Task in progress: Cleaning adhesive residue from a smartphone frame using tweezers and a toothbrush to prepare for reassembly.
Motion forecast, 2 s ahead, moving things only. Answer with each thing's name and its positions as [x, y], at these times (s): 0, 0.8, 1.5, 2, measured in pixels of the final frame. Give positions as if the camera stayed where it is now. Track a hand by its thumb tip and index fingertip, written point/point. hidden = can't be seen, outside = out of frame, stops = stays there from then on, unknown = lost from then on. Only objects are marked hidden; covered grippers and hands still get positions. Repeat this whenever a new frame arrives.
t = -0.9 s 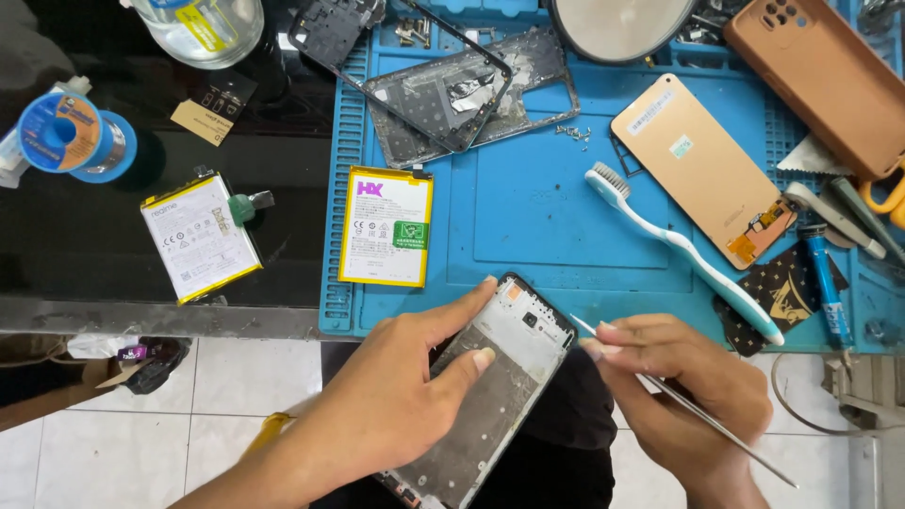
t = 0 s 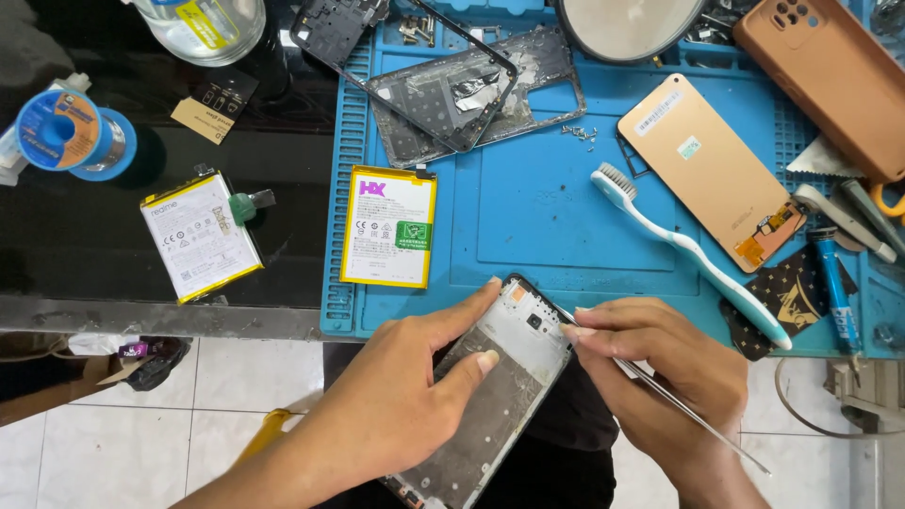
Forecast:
thin metal scraping tool: [665, 393] [659, 406] [653, 394] [622, 361]
right hand: [569, 339]/[584, 351] [570, 343]/[584, 359] [562, 336]/[582, 349] [542, 307]/[553, 320]

